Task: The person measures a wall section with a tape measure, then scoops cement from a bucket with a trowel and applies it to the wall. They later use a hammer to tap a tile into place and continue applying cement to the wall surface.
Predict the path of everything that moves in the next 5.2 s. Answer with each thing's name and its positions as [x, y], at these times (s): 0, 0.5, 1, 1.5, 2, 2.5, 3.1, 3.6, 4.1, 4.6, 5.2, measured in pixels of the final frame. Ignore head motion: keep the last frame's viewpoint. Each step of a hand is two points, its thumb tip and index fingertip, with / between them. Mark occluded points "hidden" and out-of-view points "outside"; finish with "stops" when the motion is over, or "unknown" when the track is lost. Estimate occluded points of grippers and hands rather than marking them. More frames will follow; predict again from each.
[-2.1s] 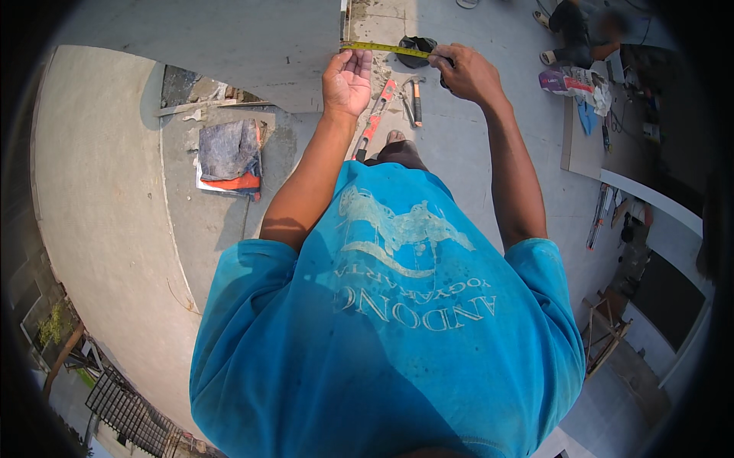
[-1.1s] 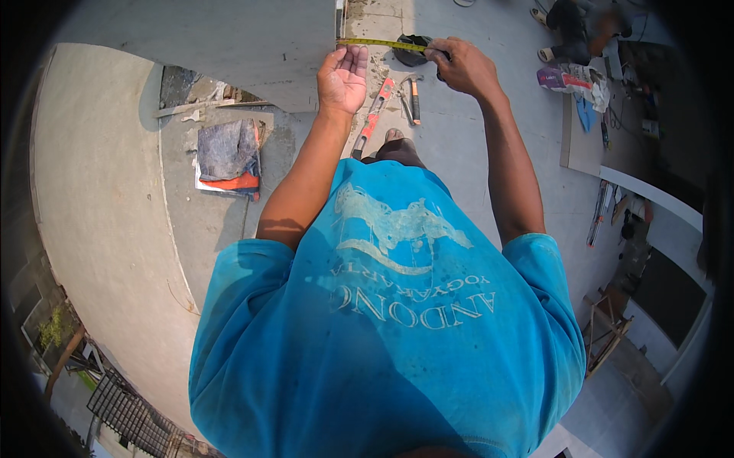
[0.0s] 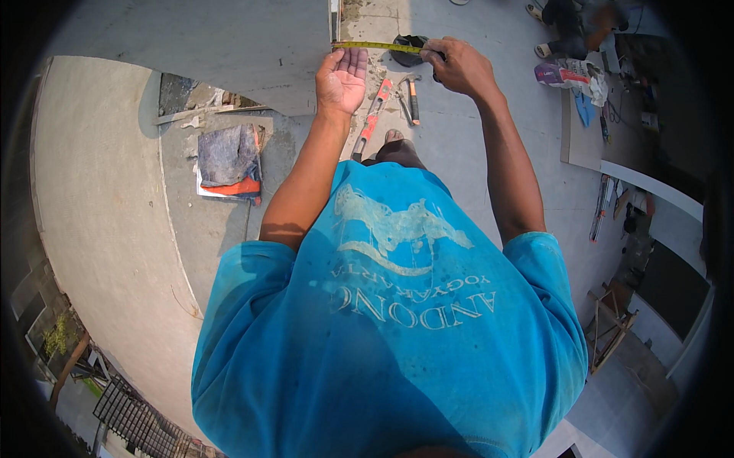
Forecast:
yellow and black tape measure: [438, 57] [437, 57] [437, 57] [438, 60] [440, 60] [455, 68] [420, 134] [415, 147] [406, 150] [413, 156] [506, 178]
left hand: [340, 51]/[341, 47] [340, 50]/[339, 46] [340, 50]/[339, 47] [344, 50]/[346, 47] [347, 53]/[346, 52] [356, 61]/[362, 57] [393, 102]/[387, 86] [341, 119]/[341, 115] [289, 172]/[288, 172] [343, 150]/[342, 156] [422, 131]/[419, 137]
right hand: [430, 54]/[428, 50] [430, 53]/[428, 50] [429, 53]/[428, 51] [431, 56]/[432, 55] [433, 60]/[431, 60] [443, 60]/[444, 65] [405, 125]/[405, 112] [396, 150]/[404, 135] [391, 153]/[397, 149] [394, 158]/[399, 155] [484, 179]/[481, 173]

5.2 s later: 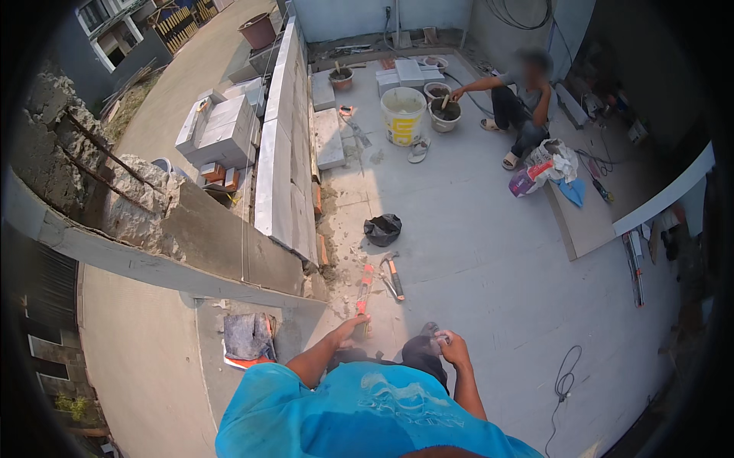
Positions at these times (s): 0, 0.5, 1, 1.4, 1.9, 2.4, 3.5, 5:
yellow and black tape measure: [442, 340] [441, 276] [450, 191] [433, 180] [430, 211] [407, 241] [426, 152] hidden
white mortar bucket with wire handle: [445, 113] [445, 113] [445, 113] [445, 113] [445, 113] [445, 113] [452, 124] [348, 59]
wooden-handled trowel: [445, 103] [445, 103] [445, 103] [445, 103] [445, 103] [445, 103] [445, 103] [357, 74]
left hand: [368, 316]/[371, 321] [445, 279]/[438, 276] [456, 203]/[444, 209] [440, 193]/[424, 205] [443, 231]/[430, 244] [424, 256]/[413, 269] [457, 137]/[457, 144] [331, 50]/[325, 47]
right hand: [441, 342]/[439, 337] [511, 310]/[510, 300] [511, 237]/[509, 237] [494, 195]/[494, 195] [493, 204]/[491, 197] [491, 190]/[486, 185] [464, 138]/[468, 144] [371, 59]/[364, 59]

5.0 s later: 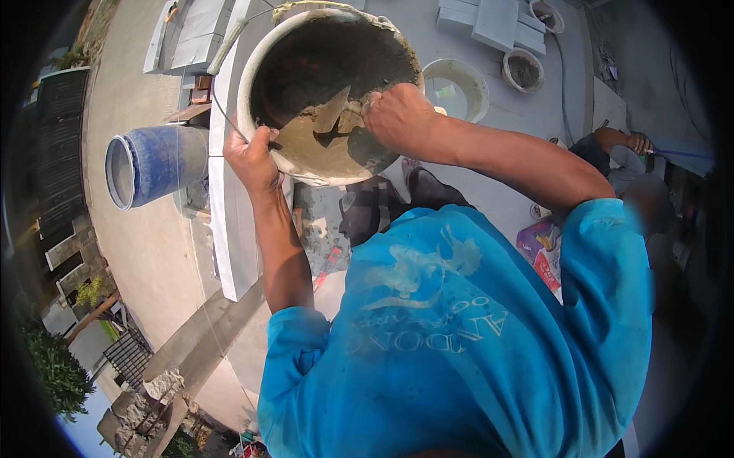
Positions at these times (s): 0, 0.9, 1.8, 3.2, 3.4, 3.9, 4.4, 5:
white mortar bucket with wire handle: [330, 96] outside hidden hidden hidden hidden hidden hidden
wooden-handled trowel: [353, 108] outside outside hidden hidden hidden hidden hidden
left hand: [265, 129]/[258, 101] outside unknown
right hand: [382, 120]/[370, 101] outside outside unknown

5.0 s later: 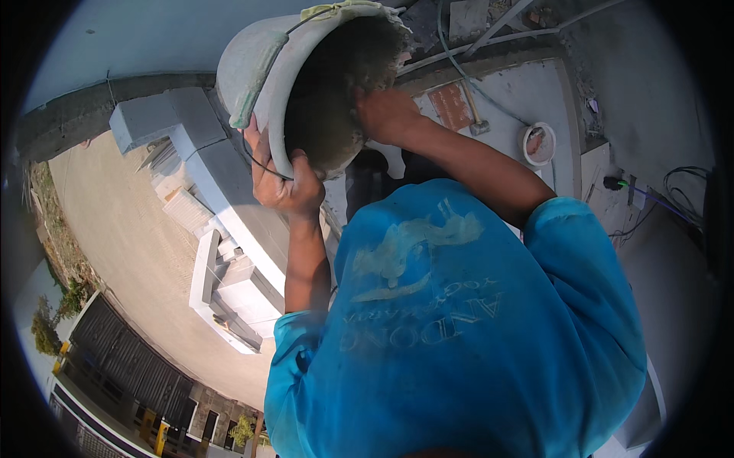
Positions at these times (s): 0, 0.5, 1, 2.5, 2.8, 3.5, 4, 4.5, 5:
white mortar bucket with wire handle: [312, 87] [299, 92] [333, 102] [506, 196] [492, 195] [512, 210] [540, 232] [520, 253] [527, 288]
wooden-handled trowel: [358, 97] [339, 103] [379, 123] [481, 205] [468, 208] [486, 220] [522, 227] [511, 235] [526, 261]
small plastic cup with yellow rim: hidden hidden hidden [486, 289] [486, 289] [488, 291] [505, 265] [545, 189] hidden
left hand: [292, 154]/[279, 122] [271, 159]/[250, 129] [281, 127]/[277, 116] [514, 173]/[518, 162] [507, 193]/[509, 175] [534, 222]/[536, 200] [562, 222]/[564, 213] [555, 250]/[552, 247] [563, 289]/[555, 284]
right hand: [351, 118]/[361, 102] [335, 133]/[348, 121] [347, 141]/[350, 146] [464, 299]/[459, 298] [470, 292]/[471, 290] [480, 284]/[481, 283] [468, 349]/[465, 350] [311, 313]/[297, 314] unknown

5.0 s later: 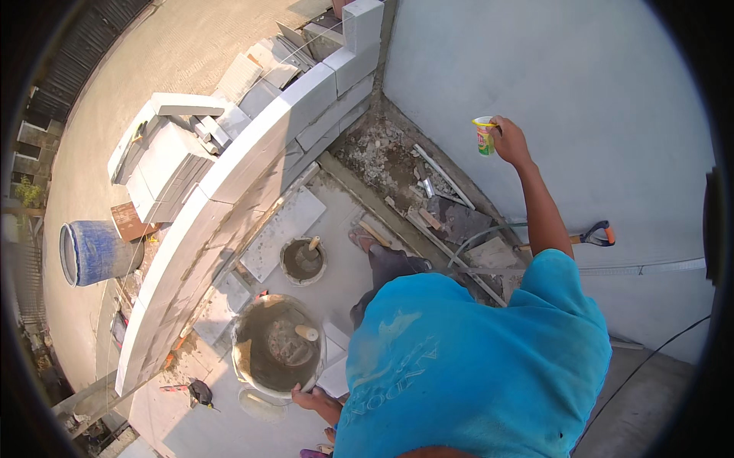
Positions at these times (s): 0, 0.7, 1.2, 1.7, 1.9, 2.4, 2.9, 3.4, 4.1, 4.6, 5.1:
white mortar bucket with wire handle: [279, 346] [259, 327] [267, 326] [269, 330] [270, 330] [284, 310] [282, 342] [310, 345] [310, 349] [239, 301] [260, 219]
wooden-handled trowel: [300, 332] [279, 318] [287, 316] [286, 320] [284, 319] [298, 300] [296, 329] [315, 320] [310, 328] [250, 283] [274, 223]
small plastic cup with yellow rim: [485, 135] [417, 33] [438, 158] [412, 66] [422, 97] [442, 167] [404, 111] [295, 207] [256, 379] stops
left hand: [294, 386]/[294, 380] [282, 366]/[279, 365] [285, 361]/[279, 363] [301, 366]/[287, 371] [298, 370]/[291, 369] [305, 350]/[305, 349] [308, 375]/[308, 374] [342, 366]/[342, 371] [336, 360]/[336, 364] [253, 326]/[237, 332] [253, 256]/[234, 250]
right hand: [491, 128]/[491, 123] [420, 37]/[421, 33] [438, 147]/[441, 143] [414, 66]/[417, 62] [425, 104]/[426, 98] [438, 150]/[443, 147] [403, 112]/[402, 108] [290, 217]/[286, 218] [280, 332]/[274, 329] [268, 286]/[253, 279] [286, 229]/[278, 223]

